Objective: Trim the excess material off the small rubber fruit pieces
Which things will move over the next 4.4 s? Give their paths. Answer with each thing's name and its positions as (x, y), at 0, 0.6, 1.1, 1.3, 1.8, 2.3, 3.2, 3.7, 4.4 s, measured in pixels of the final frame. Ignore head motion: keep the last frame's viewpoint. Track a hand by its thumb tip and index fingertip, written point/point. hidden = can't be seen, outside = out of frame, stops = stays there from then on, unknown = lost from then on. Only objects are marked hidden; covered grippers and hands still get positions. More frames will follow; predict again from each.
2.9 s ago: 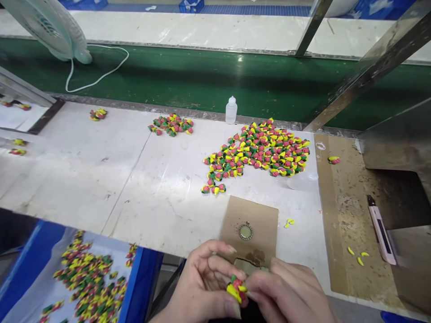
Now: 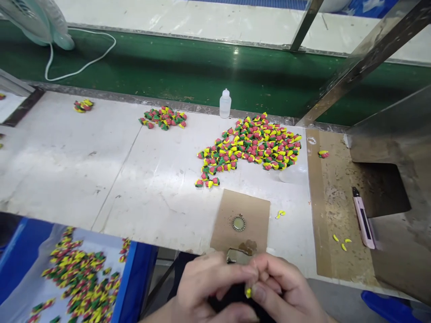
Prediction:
red, green and yellow rubber toy piece: hidden hidden (202, 248) (203, 253) (226, 287) (231, 287) (243, 296) (261, 320) outside
small yellow banana-shaped part: (249, 293) (249, 308) (266, 260) (260, 259) (234, 293) (233, 293) hidden hidden hidden
left hand: (244, 304)/(253, 273) outside/(258, 301) (207, 249)/(208, 237) (209, 267)/(196, 253) outside/(223, 270) outside/(229, 276) outside/(231, 283) outside/(270, 305) outside
right hand: (252, 283)/(249, 292) (247, 295)/(246, 300) (267, 251)/(260, 264) (262, 251)/(255, 264) (250, 286)/(241, 298) (248, 286)/(235, 296) (249, 300)/(240, 291) outside outside

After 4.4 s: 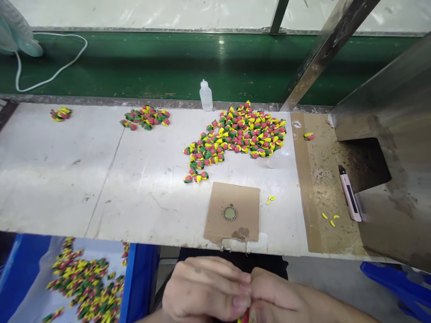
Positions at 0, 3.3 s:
red, green and yellow rubber toy piece: (244, 317) (165, 110)
small yellow banana-shaped part: (272, 198) (245, 267)
left hand: outside/(254, 314) (239, 271)/(252, 259)
right hand: (244, 319)/(262, 318) (250, 265)/(243, 254)

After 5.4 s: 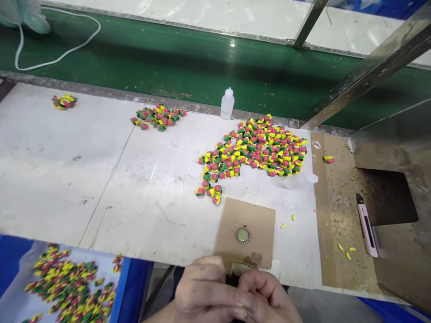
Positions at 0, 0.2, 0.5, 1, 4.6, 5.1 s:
red, green and yellow rubber toy piece: hidden hidden (219, 290) (200, 262) outside outside
small yellow banana-shaped part: hidden hidden (264, 282) (243, 240) hidden outside
left hand: (244, 318)/(253, 302) outside/(265, 316) (249, 303)/(252, 276) (215, 266)/(209, 251) outside/(228, 308) outside/(235, 315)

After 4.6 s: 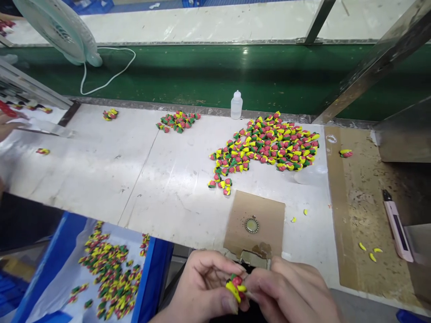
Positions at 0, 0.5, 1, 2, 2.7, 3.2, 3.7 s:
red, green and yellow rubber toy piece: (234, 286) (236, 288) (237, 289) (250, 301) (259, 318) outside (228, 264)
left hand: (239, 306)/(233, 271) (246, 318)/(237, 272) (244, 322)/(234, 274) outside/(253, 298) outside/(296, 319) outside/(283, 319) (236, 275)/(234, 250)

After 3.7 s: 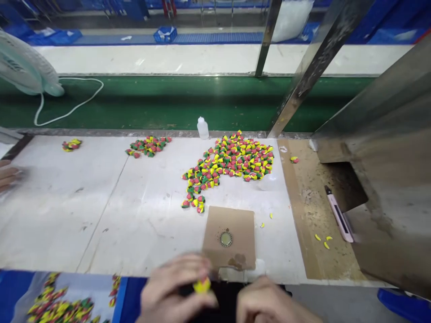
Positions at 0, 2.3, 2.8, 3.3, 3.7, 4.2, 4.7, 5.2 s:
red, green and yellow rubber toy piece: (202, 285) (131, 161) stops
red, green and yellow rubber toy piece: hidden hidden hidden (157, 286) (181, 252) (183, 252) (167, 239) (195, 265)
small yellow banana-shaped part: (263, 224) hidden hidden hidden (226, 241) (222, 244) (244, 243) (233, 268)

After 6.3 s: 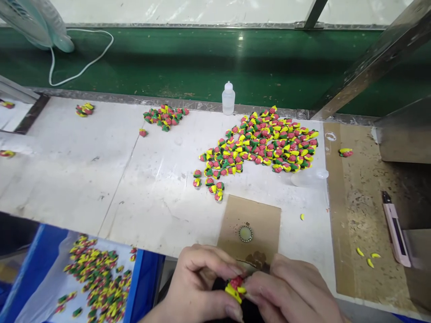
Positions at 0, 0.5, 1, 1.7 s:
red, green and yellow rubber toy piece: (234, 288) (236, 291) (238, 293) (248, 306)
small yellow banana-shaped part: (241, 290) (245, 292) (245, 301) hidden
left hand: outside/(234, 276) outside/(243, 279) outside/(237, 286) outside/(239, 292)
right hand: (258, 281)/(247, 292) (242, 297)/(244, 283) (261, 288)/(250, 303) (260, 302)/(249, 298)

